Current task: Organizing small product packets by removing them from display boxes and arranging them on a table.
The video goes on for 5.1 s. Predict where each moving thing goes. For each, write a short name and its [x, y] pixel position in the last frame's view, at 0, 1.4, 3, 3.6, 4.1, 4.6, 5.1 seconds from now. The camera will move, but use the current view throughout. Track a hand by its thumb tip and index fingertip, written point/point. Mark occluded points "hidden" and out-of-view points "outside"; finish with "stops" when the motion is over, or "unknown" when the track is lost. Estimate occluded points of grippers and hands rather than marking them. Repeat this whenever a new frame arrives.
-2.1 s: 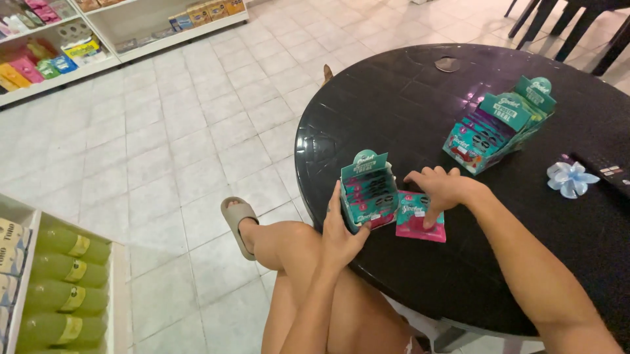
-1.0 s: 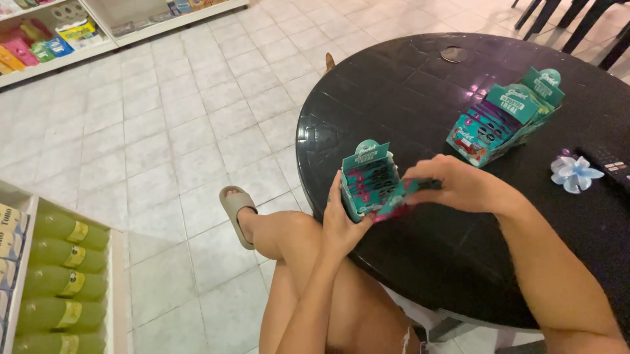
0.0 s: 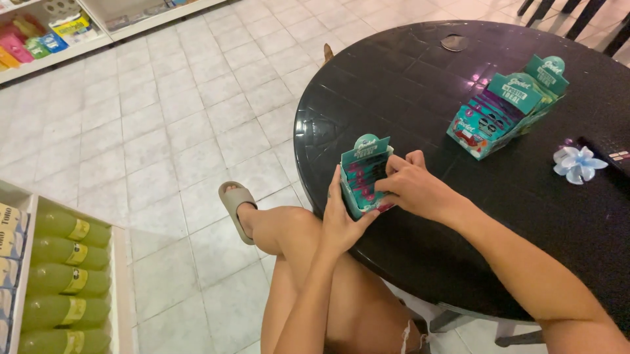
teal display box of pink packets: [365, 178] [370, 177] [428, 67] [415, 62] stops
teal display box of yellow packets: [542, 86] [542, 86] [542, 86] hidden hidden hidden [349, 182]
left hand: [380, 214]/[335, 167] [378, 214]/[339, 163] [362, 213]/[355, 180] [365, 222]/[368, 197] [363, 221]/[366, 202] [368, 221]/[369, 199] [351, 197]/[349, 191]
right hand: [384, 200]/[378, 193] [385, 208]/[385, 162] [409, 93]/[448, 77] unknown

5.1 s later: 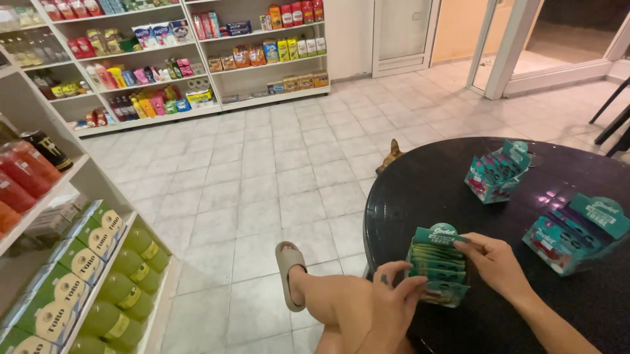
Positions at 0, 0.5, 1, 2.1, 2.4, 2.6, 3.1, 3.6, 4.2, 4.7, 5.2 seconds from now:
teal and yellow packet: [434, 288] [449, 257] [457, 270] [500, 295] [546, 268] [527, 282] [509, 303] [542, 313] stops
teal and yellow packet: hidden hidden hidden hidden [442, 278] [442, 278] [441, 274] [445, 279] [464, 269] [463, 277] [477, 313]
left hand: [424, 283]/[424, 277] [409, 251]/[408, 259] [454, 287]/[455, 278] [459, 297]/[442, 273] [429, 284]/[435, 266] [425, 282]/[434, 273] [426, 271]/[436, 268] [421, 264]/[416, 264] [445, 279]/[449, 284] [440, 279]/[443, 279] [440, 279]/[441, 286]
right hand: [457, 243]/[449, 250] [455, 279]/[450, 242] [472, 269]/[469, 244] [478, 291]/[464, 259] [525, 266]/[510, 222] [513, 278]/[505, 267] [505, 309]/[508, 294] [477, 272]/[468, 260] [488, 268]/[491, 237] [475, 282]/[472, 257] [470, 300]/[456, 264]

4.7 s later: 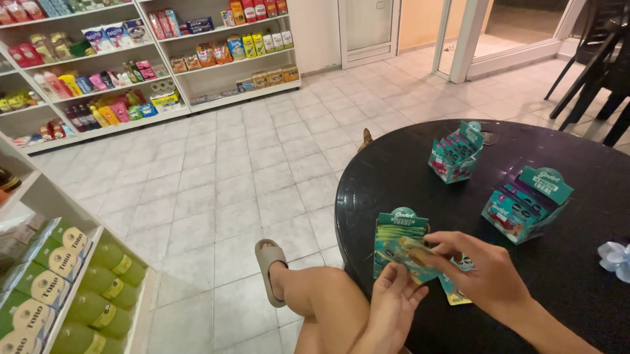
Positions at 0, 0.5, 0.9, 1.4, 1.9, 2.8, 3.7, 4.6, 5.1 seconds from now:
teal and yellow packet: [418, 259] [429, 292] [434, 277] [441, 270] [471, 270] [482, 288] stops
teal and yellow packet: hidden hidden hidden hidden hidden [404, 253] [436, 264] [434, 272] [440, 271]
left hand: [403, 263]/[407, 262] [400, 263]/[402, 269] [432, 284]/[425, 260] [438, 290]/[437, 272] [404, 272]/[408, 246] [398, 252]/[411, 246] [426, 277]/[415, 258] [414, 269]/[413, 268] [413, 271]/[415, 267]
right hand: [430, 262]/[427, 238] [426, 280]/[413, 246] [431, 267]/[420, 240] [439, 270]/[426, 234] [465, 267]/[460, 254] [459, 259]/[465, 242] [446, 255]/[443, 220] [454, 265]/[447, 259] [452, 276]/[443, 258]

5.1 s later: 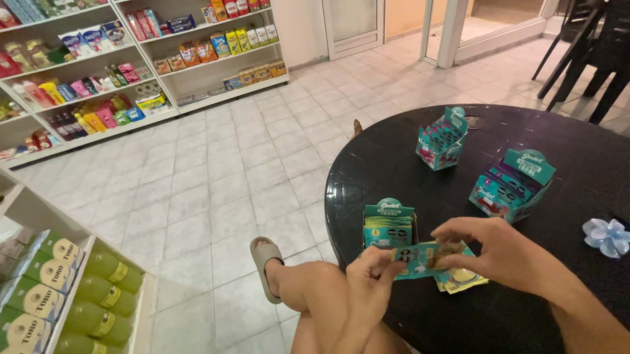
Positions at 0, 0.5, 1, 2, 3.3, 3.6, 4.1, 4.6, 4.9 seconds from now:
teal and yellow packet: [426, 260] [444, 262] [458, 257] [461, 273] stops
teal and yellow packet: [388, 241] [388, 241] [388, 241] [420, 244] [414, 247] [411, 244] [401, 267] [404, 270] [417, 252]
left hand: [401, 260]/[403, 256] [390, 251]/[391, 242] [387, 258]/[391, 231] [387, 252]/[392, 242] [426, 269]/[421, 259] [399, 254]/[397, 244] [386, 261]/[374, 241] [399, 265]/[369, 230] [398, 259]/[362, 226]
right hand: [440, 263]/[430, 245] [439, 254]/[430, 246] [458, 246]/[450, 239] [425, 254]/[422, 224] [421, 238]/[422, 222] [421, 249]/[419, 206] [400, 258]/[387, 239] [398, 253]/[388, 230] [415, 233]/[406, 210]

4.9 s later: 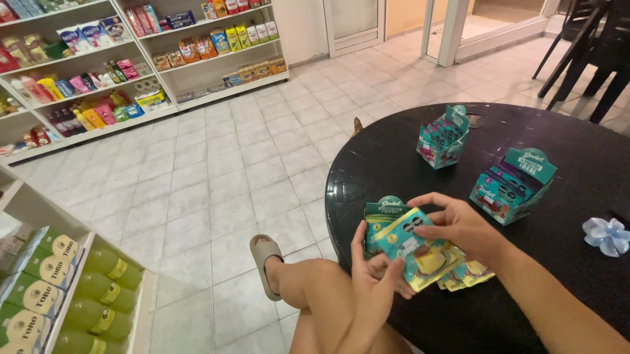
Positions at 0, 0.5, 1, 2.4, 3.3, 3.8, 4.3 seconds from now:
teal and yellow packet: [418, 249] [455, 245] [462, 256] [453, 271] stops
teal and yellow packet: hidden [393, 240] [393, 240] [412, 251] [398, 257] [396, 258] [403, 253]
left hand: [399, 256]/[363, 223] [380, 251]/[384, 226] [374, 247]/[386, 227] [416, 262]/[419, 256] [376, 249]/[361, 233] [373, 249]/[356, 235] [380, 251]/[363, 236]
right hand: [416, 231]/[407, 207] [455, 231]/[447, 218] [457, 240]/[456, 220] [426, 236]/[418, 227] [405, 255]/[394, 231] [405, 256]/[394, 227] [415, 247]/[404, 216]

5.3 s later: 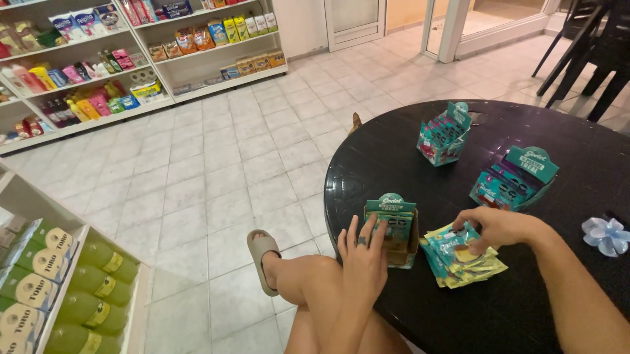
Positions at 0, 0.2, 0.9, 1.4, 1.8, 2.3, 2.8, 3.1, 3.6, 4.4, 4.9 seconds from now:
teal and yellow packet: [461, 250] [464, 251] [476, 263] [476, 263] [476, 263] [476, 263] [476, 263] [476, 263] hidden hidden hidden
teal and yellow packet: [393, 233] [393, 232] [419, 233] [418, 241] [432, 254] [434, 257] [432, 254] [412, 245] [408, 256] [452, 227] [460, 248]
left hand: [377, 249]/[385, 222] [375, 242]/[386, 220] [384, 235]/[391, 234] [407, 250]/[396, 257] [437, 270]/[435, 253] [438, 274]/[435, 256] [440, 275]/[436, 257] [418, 258]/[418, 241] [398, 251]/[374, 230] [397, 241]/[388, 221] [379, 228]/[382, 214]
right hand: [474, 250]/[453, 230] [475, 254]/[456, 233] [437, 244]/[431, 212] [440, 234]/[436, 219] [446, 236]/[444, 216] [448, 241]/[445, 220] [449, 241]/[448, 220] [435, 242]/[433, 216] [413, 257]/[405, 231] [457, 211]/[449, 203] [456, 231]/[446, 224]

